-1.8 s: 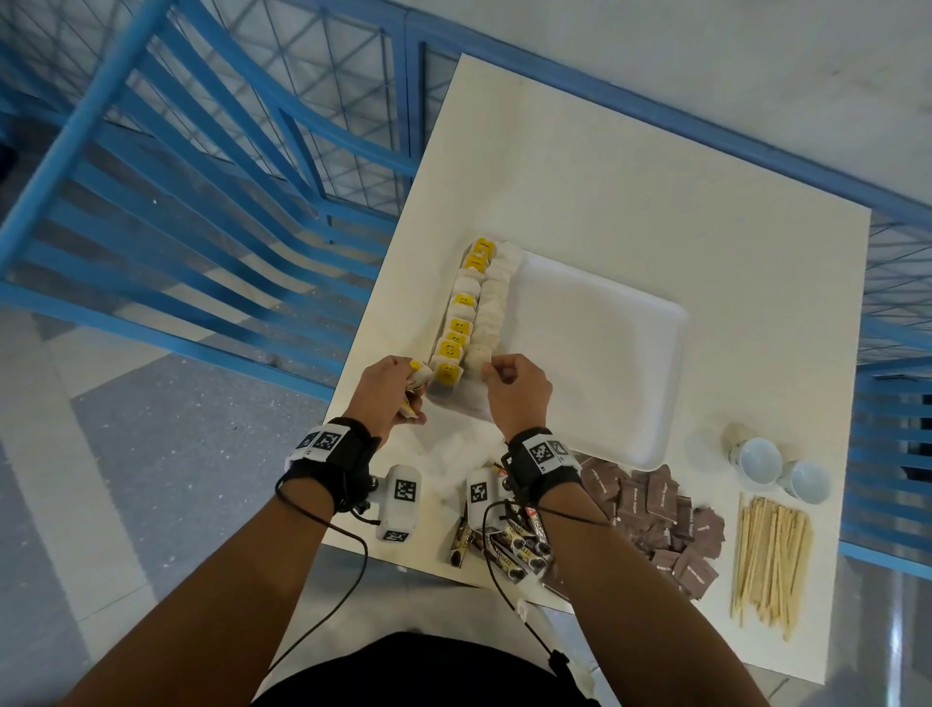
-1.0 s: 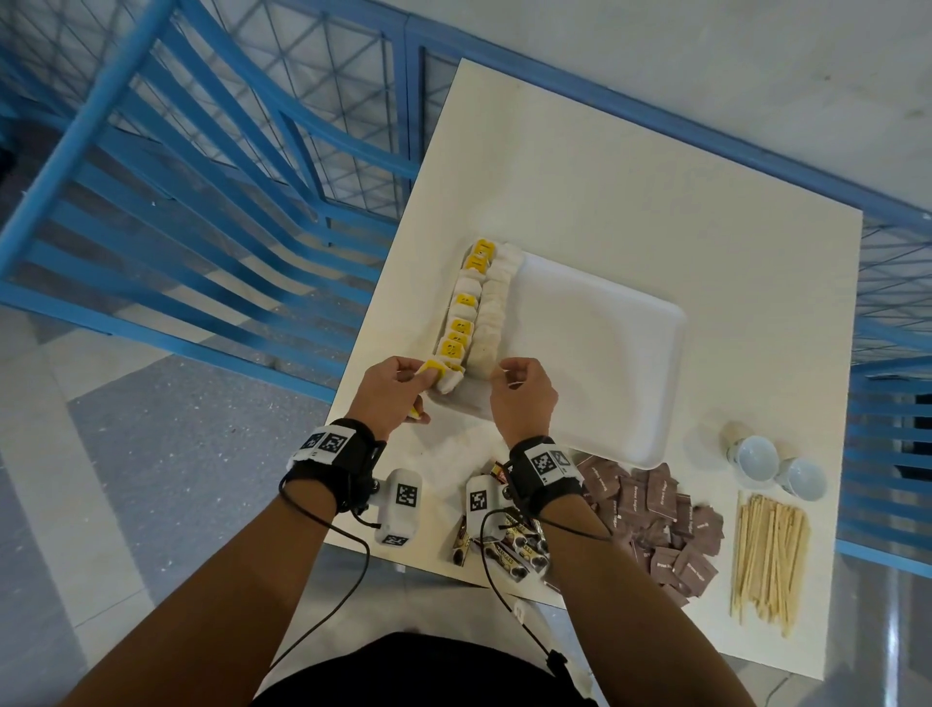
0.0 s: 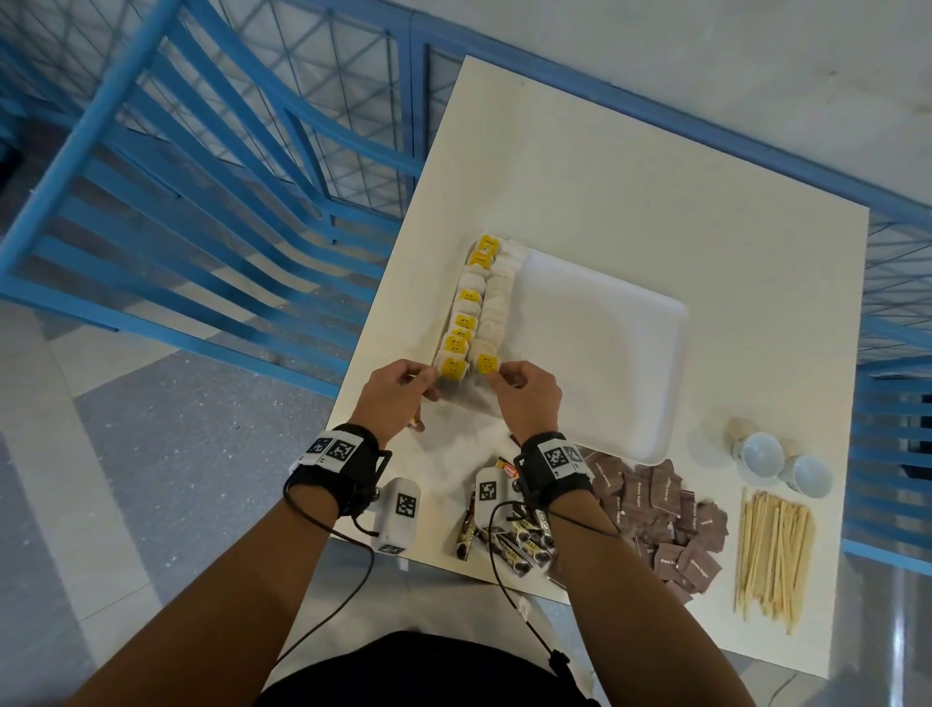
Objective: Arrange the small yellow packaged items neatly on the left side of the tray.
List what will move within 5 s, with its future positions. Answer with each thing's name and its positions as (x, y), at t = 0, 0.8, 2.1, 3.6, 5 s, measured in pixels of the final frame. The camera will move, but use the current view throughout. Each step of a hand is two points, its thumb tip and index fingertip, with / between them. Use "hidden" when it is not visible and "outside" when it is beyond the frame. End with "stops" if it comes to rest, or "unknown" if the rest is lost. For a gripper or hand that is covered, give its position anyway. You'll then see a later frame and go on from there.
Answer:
left hand: (431, 370)/(434, 376) (429, 373)/(432, 377) (420, 343)/(429, 364) (422, 393)/(432, 398) (477, 458)/(479, 451)
right hand: (491, 370)/(495, 371) (485, 373)/(492, 377) (471, 378)/(476, 375) (481, 376)/(480, 378) (528, 455)/(523, 449)

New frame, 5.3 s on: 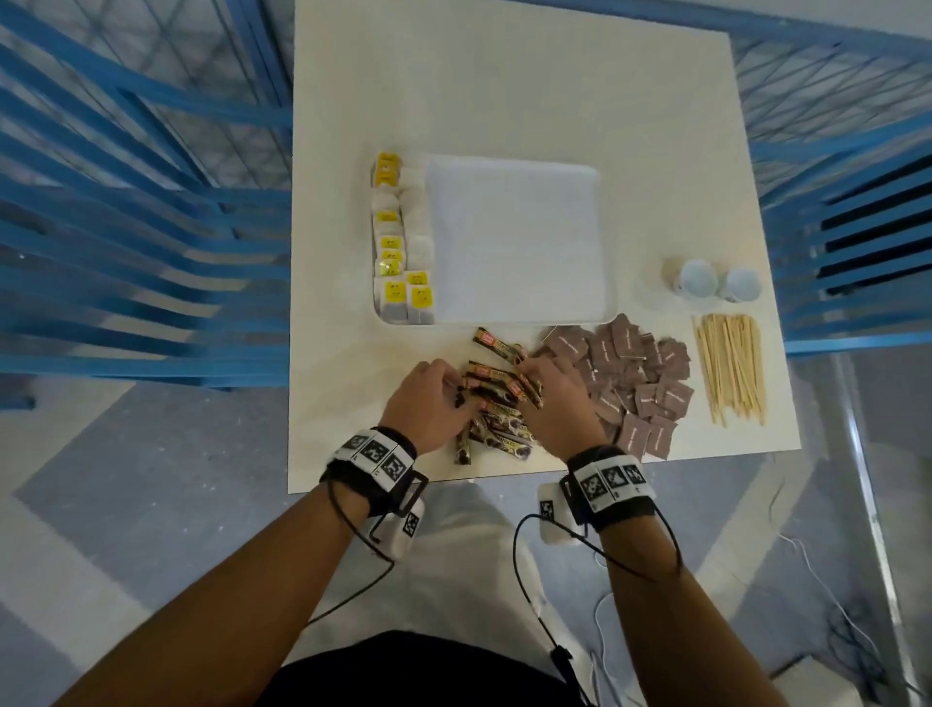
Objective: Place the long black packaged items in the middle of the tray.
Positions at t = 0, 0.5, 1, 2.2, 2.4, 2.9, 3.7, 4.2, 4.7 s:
long black sachet: (498, 347) (489, 343) (489, 343) (491, 255) (502, 236) (517, 241) (501, 213) (482, 195) (458, 173)
long black sachet: hidden hidden (455, 356) (450, 240) (454, 219) (461, 213) (417, 188) (411, 174) (394, 204)
left hand: (481, 401)/(459, 384) (472, 368)/(452, 354) (452, 353)/(441, 342) (472, 236)/(482, 263) (462, 220)/(484, 240) (448, 209)/(478, 209) (465, 221)/(435, 211) (457, 188)/(441, 199) (395, 202)/(414, 223)
right hand: (524, 402)/(518, 371) (511, 376)/(511, 348) (505, 364)/(504, 345) (471, 255)/(480, 252) (474, 232)/(484, 232) (482, 254)/(492, 248) (495, 219)/(485, 211) (472, 205)/(472, 195) (467, 181)/(466, 174)

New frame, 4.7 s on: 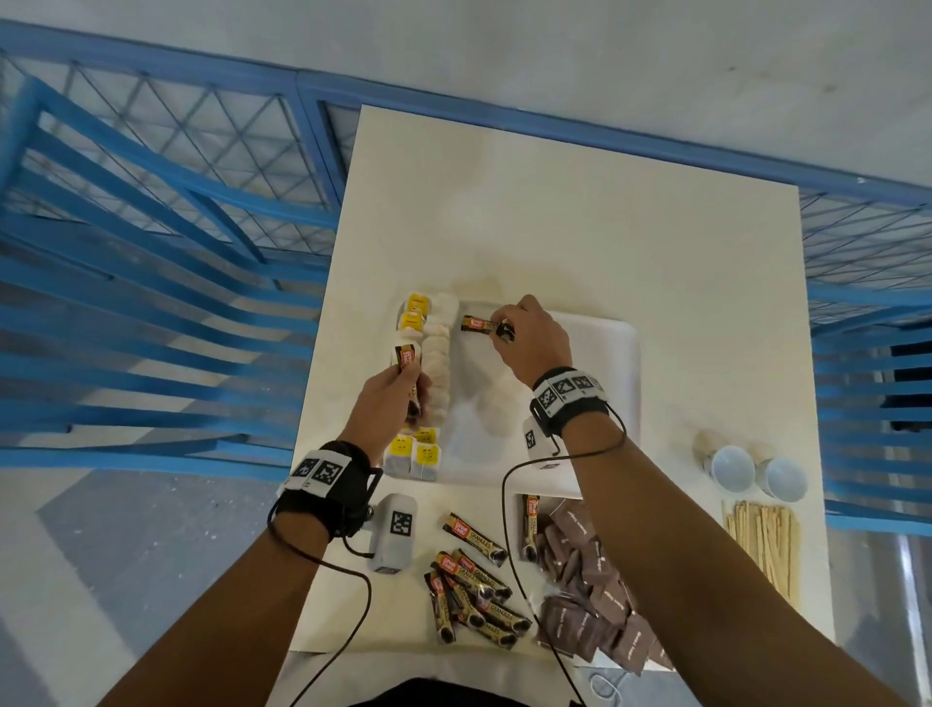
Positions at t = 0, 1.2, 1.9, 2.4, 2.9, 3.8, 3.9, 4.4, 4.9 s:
long black sachet: (409, 375) (429, 356) (464, 364) (480, 338) (478, 325) stops
left hand: (412, 365)/(428, 389) (435, 355)/(435, 350) (442, 353)/(442, 361) (412, 359)/(420, 365) (424, 367)/(431, 367) (463, 372)/(466, 371) (453, 368)/(453, 374) (467, 371)/(468, 372) (453, 373)/(457, 380)
right hand: (493, 334)/(494, 325) (444, 370)/(452, 353) (461, 375)/(466, 354) (490, 348)/(493, 335) (487, 337)/(492, 322) (468, 387)/(465, 349) (464, 390)/(457, 352) (471, 377)/(476, 338) (476, 399)/(471, 366)

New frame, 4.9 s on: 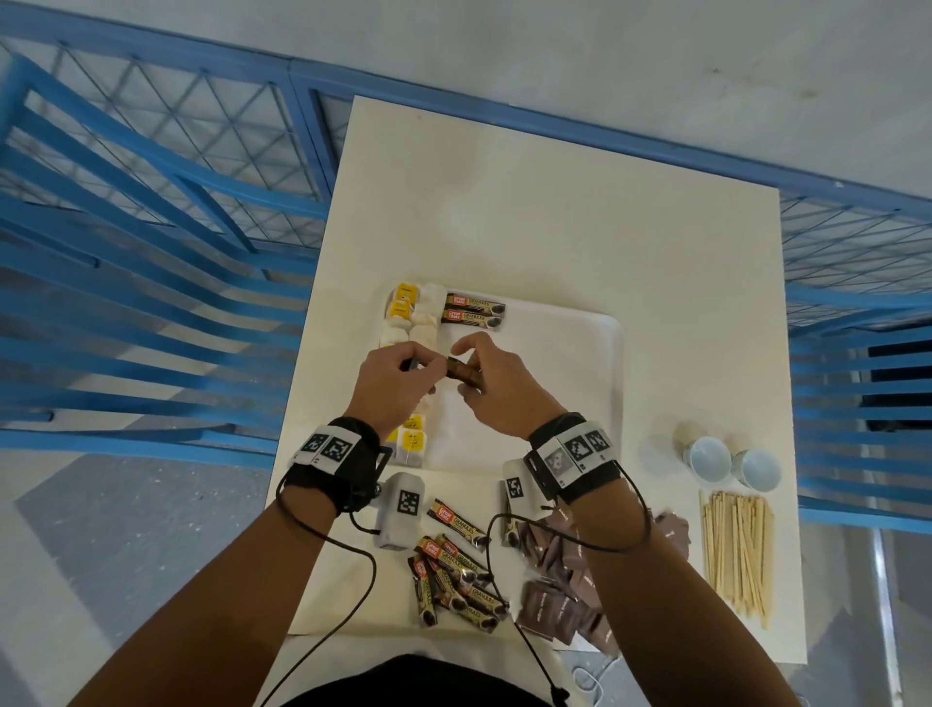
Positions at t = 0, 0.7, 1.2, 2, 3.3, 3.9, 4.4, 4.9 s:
long black sachet: (460, 370) (466, 352) (465, 342) (463, 330) stops
long black sachet: hidden hidden hidden (397, 402) (440, 352) (471, 351) (466, 351) (462, 344)
left hand: (438, 358)/(442, 366) (429, 341)/(431, 353) (414, 351)/(422, 355) (395, 366)/(419, 343) (405, 345)/(415, 335) (395, 349)/(406, 342) (398, 359)/(410, 352) (399, 359)/(411, 353)
right hand: (461, 386)/(457, 353) (462, 362)/(460, 343) (470, 350)/(474, 338) (471, 338)/(473, 325) (439, 364)/(446, 344) (474, 360)/(478, 346) stops

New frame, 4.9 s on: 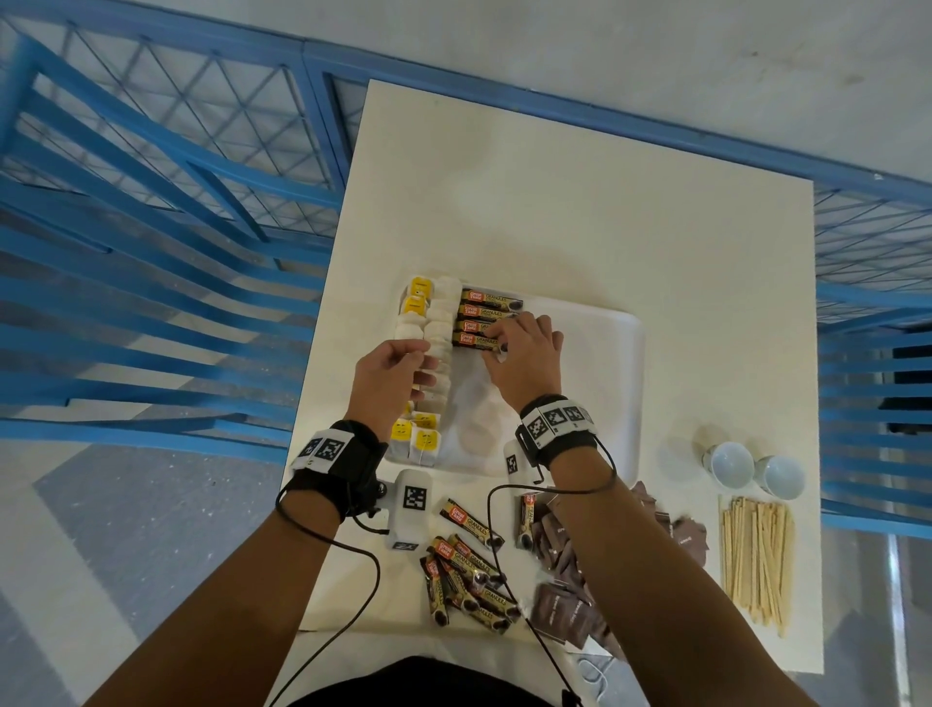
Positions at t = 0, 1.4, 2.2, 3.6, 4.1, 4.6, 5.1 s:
long black sachet: hidden (471, 531) (475, 512) (497, 413) (481, 412) (484, 385) (476, 373)
bunch of long black sachets: hidden (451, 565) (440, 562) (422, 422) (417, 395) (410, 381) (390, 383)
left hand: (414, 358)/(427, 351) (436, 556)/(451, 534) (435, 566)/(447, 537) (425, 404)/(439, 411) (450, 401)/(445, 413) (442, 383)/(435, 396) (418, 383)/(407, 404)
right hand: (487, 354)/(492, 338) (469, 564)/(486, 518) (486, 529)/(489, 508) (504, 424)/(493, 409) (484, 419)/(477, 404) (484, 395)/(490, 372) (478, 382)/(485, 368)

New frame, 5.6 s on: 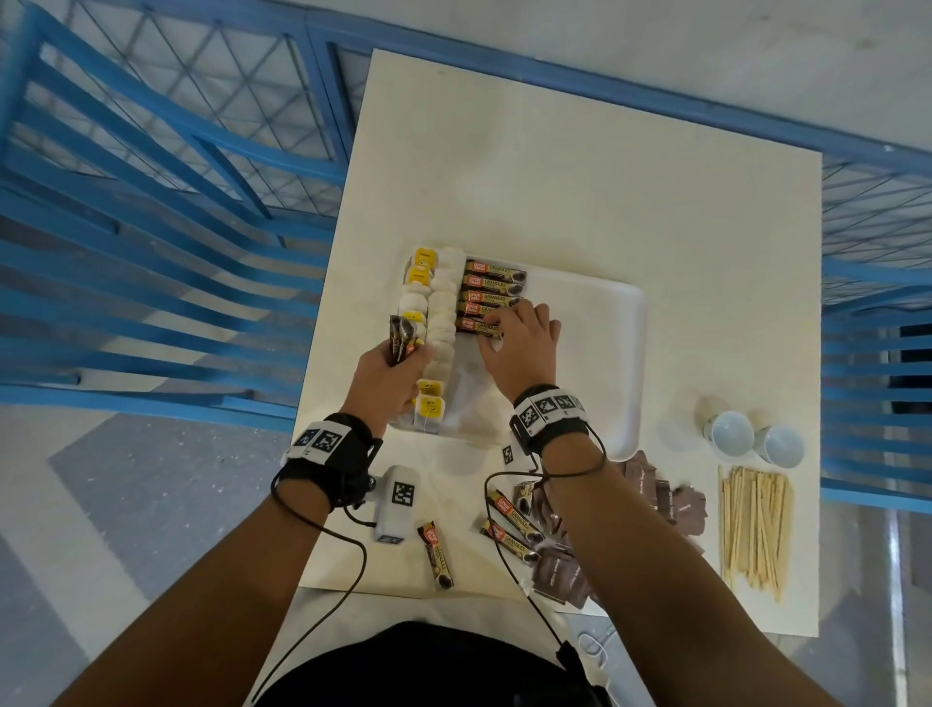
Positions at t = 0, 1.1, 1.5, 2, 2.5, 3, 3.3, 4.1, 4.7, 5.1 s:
long black sachet: hidden (443, 372) (450, 353) (480, 354) (478, 342) stops
long black sachet: hidden hidden hidden hidden hidden hidden hidden (453, 373) (464, 361) (486, 361)
bunch of long black sachets: (400, 343) (409, 340) (395, 340) (391, 341) (398, 340) (398, 342) (405, 345) (427, 354) (404, 343) (392, 341)
left hand: (430, 350)/(420, 361) (430, 342)/(439, 351) (419, 344)/(425, 354) (415, 350)/(421, 355) (423, 353)/(420, 363) (424, 355)/(420, 367) (422, 364)/(433, 359) (452, 371)/(455, 367) (428, 346)/(431, 357) (414, 351)/(421, 355)
right hand: (483, 338)/(491, 325) (454, 343)/(449, 339) (446, 371)/(450, 347) (489, 364)/(491, 353) (488, 351)/(488, 346) (488, 351)/(492, 349) (489, 351)/(492, 347) (459, 335)/(460, 327) (468, 368)/(468, 352) (492, 371)/(496, 360)

